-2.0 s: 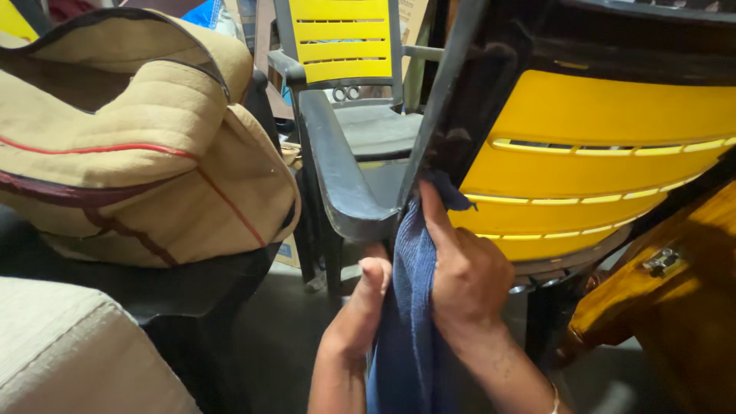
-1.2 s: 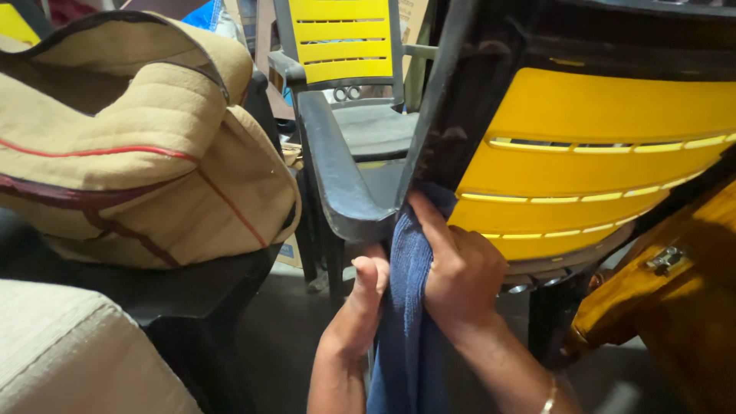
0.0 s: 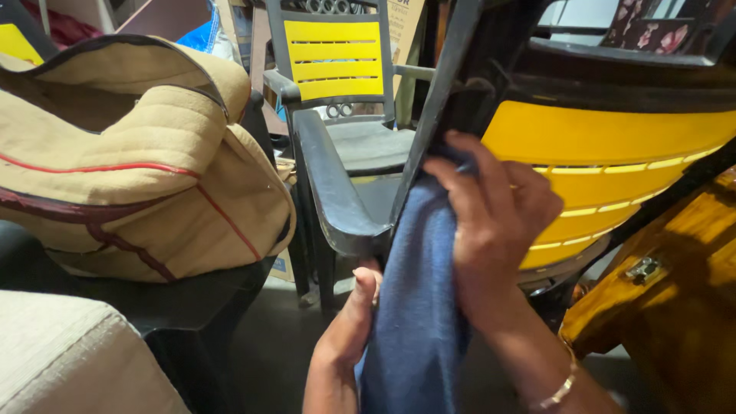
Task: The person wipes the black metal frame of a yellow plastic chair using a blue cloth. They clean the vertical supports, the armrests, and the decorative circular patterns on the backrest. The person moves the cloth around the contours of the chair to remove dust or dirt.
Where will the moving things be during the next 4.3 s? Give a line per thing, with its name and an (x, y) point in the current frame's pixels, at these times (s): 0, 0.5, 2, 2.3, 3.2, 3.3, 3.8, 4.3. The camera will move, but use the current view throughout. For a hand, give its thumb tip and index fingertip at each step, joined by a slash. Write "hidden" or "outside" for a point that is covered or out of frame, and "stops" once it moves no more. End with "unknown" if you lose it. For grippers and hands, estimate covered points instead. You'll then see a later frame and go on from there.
blue cloth: (416, 287) (485, 280) (400, 317) (405, 297) (401, 304) (392, 285) (404, 349) (424, 364)
left hand: (356, 276)/(407, 270) (363, 273)/(383, 251) (355, 279)/(355, 273) (312, 262)/(360, 245) (302, 264)/(358, 242) (300, 261)/(356, 241) (311, 267)/(364, 241) (322, 265)/(363, 237)
right hand: (439, 185)/(436, 168) (509, 179)/(500, 162) (397, 283)/(389, 270) (416, 242)/(403, 219) (445, 202)/(426, 199) (424, 167)/(397, 156) (390, 317)/(367, 301) (406, 304)/(394, 285)

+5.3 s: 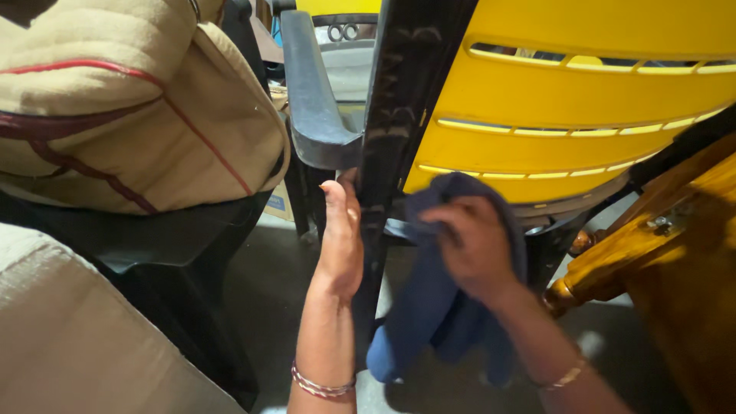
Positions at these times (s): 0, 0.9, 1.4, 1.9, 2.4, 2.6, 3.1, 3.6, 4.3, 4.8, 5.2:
blue cloth: (437, 282) (416, 297) (431, 281) (412, 286) (422, 296) (443, 287) (458, 284) (545, 279) (562, 280) (590, 304) (620, 307)
left hand: (325, 186)/(353, 163) (330, 186)/(356, 159) (331, 186)/(353, 157) (333, 184)/(362, 162) (326, 184)/(356, 161) (331, 184)/(346, 162) (343, 184)/(346, 168) (440, 236)/(431, 231) (453, 209)/(457, 192) (460, 221)/(432, 220) (572, 327)/(540, 308)
right hand: (443, 238)/(428, 212) (418, 233)/(403, 215) (442, 221)/(444, 210) (407, 213)/(401, 192) (402, 215)/(401, 196) (488, 216)/(475, 209) (464, 225)/(454, 211) (526, 226)/(524, 219) (567, 231)/(579, 215) (631, 220)/(643, 202) (703, 218)/(707, 203)

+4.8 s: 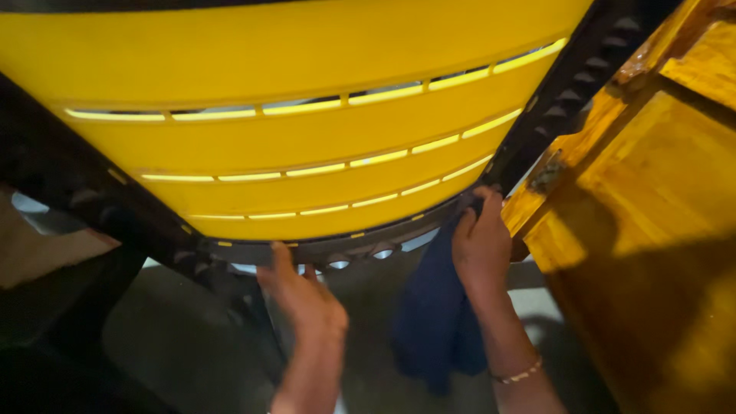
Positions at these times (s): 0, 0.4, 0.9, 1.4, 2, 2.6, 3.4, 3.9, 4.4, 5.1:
blue cloth: (435, 308) (474, 302) (391, 274) (424, 273) (389, 294) (396, 292) (453, 280) (449, 314) (433, 306) (464, 272)
left hand: (277, 247)/(266, 245) (448, 322)/(423, 305) (356, 286)/(337, 272) (382, 278)/(376, 267) (373, 287)/(383, 271) (370, 297)/(368, 288) (453, 320)/(432, 301) (454, 323)/(435, 300) (431, 286)/(416, 261) (377, 273)/(385, 261)
right hand: (470, 211)/(478, 190) (523, 204)/(527, 187) (446, 210)/(458, 203) (480, 198)/(492, 195) (416, 265)/(422, 252) (456, 239)/(456, 237) (482, 217)/(499, 200) (479, 231)/(492, 201) (458, 306)/(442, 288) (488, 241)/(495, 216)

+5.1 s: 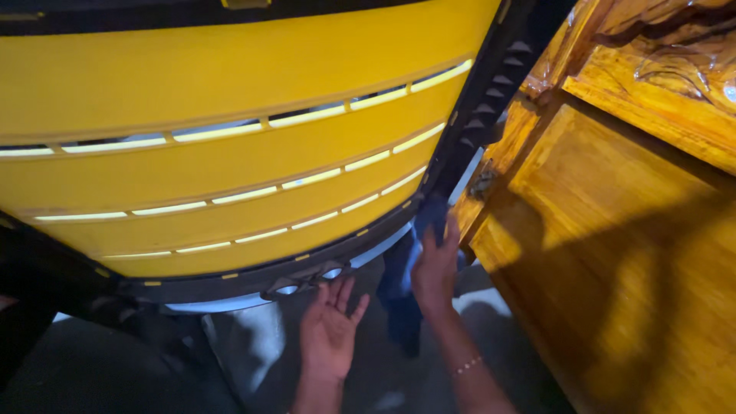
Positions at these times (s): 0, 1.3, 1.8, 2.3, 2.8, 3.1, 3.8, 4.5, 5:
blue cloth: (408, 276) (398, 262) (429, 222) (425, 217) (415, 303) (399, 350) (369, 331) (453, 244) (433, 227)
left hand: (323, 287)/(331, 274) (330, 291)/(335, 274) (323, 295)/(323, 288) (296, 302)/(269, 299) (416, 340)/(363, 268) (324, 293)/(332, 287) (344, 295)/(322, 276) (399, 309)/(387, 297) (343, 294)/(343, 270)
right hand: (428, 244)/(431, 219) (427, 225)/(435, 200) (442, 182)/(467, 170) (496, 99)/(520, 82) (419, 232)/(405, 222) (423, 246)/(414, 238) (382, 267)/(384, 263) (488, 73)/(517, 57) outside

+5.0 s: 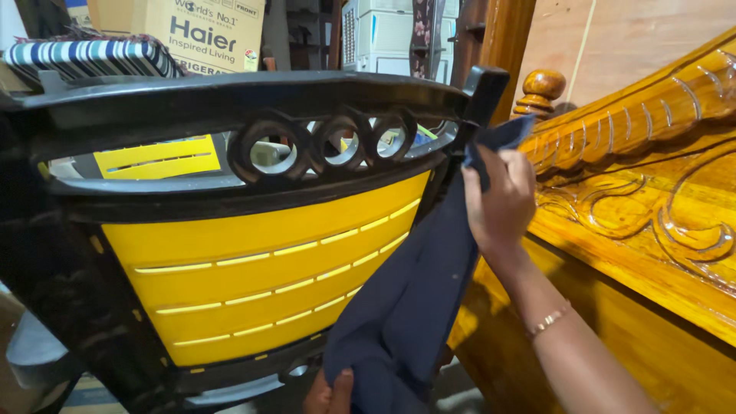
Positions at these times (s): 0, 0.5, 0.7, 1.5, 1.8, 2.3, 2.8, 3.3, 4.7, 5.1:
blue cloth: (408, 305) (398, 305) (402, 304) (390, 292) (375, 293) (371, 304) (375, 305) (394, 294) (419, 288) (430, 283)
left hand: (343, 372)/(341, 352) (338, 372)/(331, 351) (336, 370)/(329, 348) (338, 362)/(340, 335) (317, 341)/(325, 314) (306, 361)/(306, 329) (317, 364)/(309, 333) (317, 363)/(309, 336) (326, 375)/(326, 346) (323, 375)/(319, 344)
right hand: (461, 171)/(473, 154) (458, 166)/(476, 159) (467, 167)/(481, 162) (466, 158)/(474, 134) (458, 164)/(467, 153) (459, 165)/(463, 142) (469, 191)/(479, 183) (466, 155)/(468, 148) (487, 113)/(497, 110) (493, 115)/(493, 113)

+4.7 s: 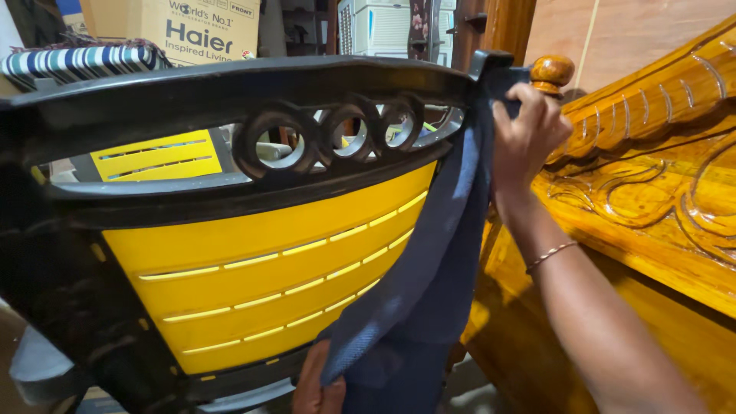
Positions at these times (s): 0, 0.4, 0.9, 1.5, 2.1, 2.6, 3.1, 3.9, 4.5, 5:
blue cloth: (425, 287) (437, 282) (426, 292) (358, 326) (315, 324) (182, 351) (102, 379) (95, 390) (74, 394) (111, 410)
left hand: (335, 377)/(333, 347) (331, 376)/(327, 345) (331, 365)/(328, 338) (287, 372)/(285, 335) (187, 361)/(180, 343) (70, 392)/(64, 370) outside/(34, 389) outside/(57, 380) outside/(27, 395) (47, 398)/(74, 376)
right hand: (492, 105)/(502, 102) (498, 108)/(498, 105) (469, 132)/(481, 127) (388, 209)/(386, 191) (397, 175)/(400, 170) (255, 214)/(246, 208) (124, 246)/(102, 217) (86, 255)/(70, 235) (27, 233)/(36, 224) (87, 295)/(53, 275)

